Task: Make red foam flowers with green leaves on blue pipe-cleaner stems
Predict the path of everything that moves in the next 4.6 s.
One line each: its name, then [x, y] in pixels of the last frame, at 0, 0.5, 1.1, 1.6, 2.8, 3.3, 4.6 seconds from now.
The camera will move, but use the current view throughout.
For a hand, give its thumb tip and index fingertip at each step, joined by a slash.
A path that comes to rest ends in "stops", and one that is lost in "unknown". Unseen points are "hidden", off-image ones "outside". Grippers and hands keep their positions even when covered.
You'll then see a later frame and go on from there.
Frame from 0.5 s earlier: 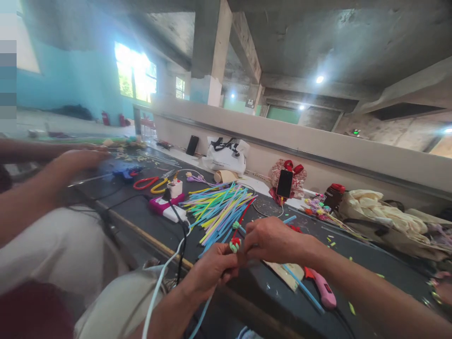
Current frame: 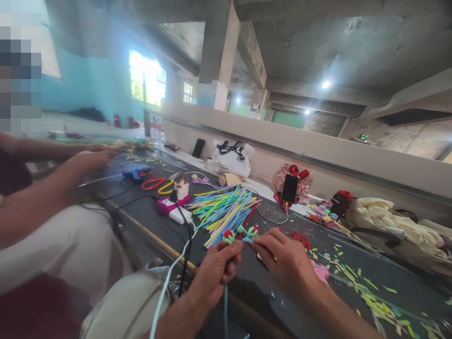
blue pipe-cleaner stem with red and green foam flowers: [239, 241] [243, 245] [246, 248] [247, 242] [247, 236] [243, 241] [241, 251]
left hand: [244, 244]/[239, 252] [246, 251]/[249, 258] [245, 256]/[247, 266] [242, 249]/[251, 255] unknown
right hand: [258, 248]/[254, 250] [261, 240]/[263, 252] [256, 256]/[252, 252] [257, 240]/[260, 242] [252, 238]/[252, 236] [249, 245]/[251, 248] [259, 264]/[259, 274]

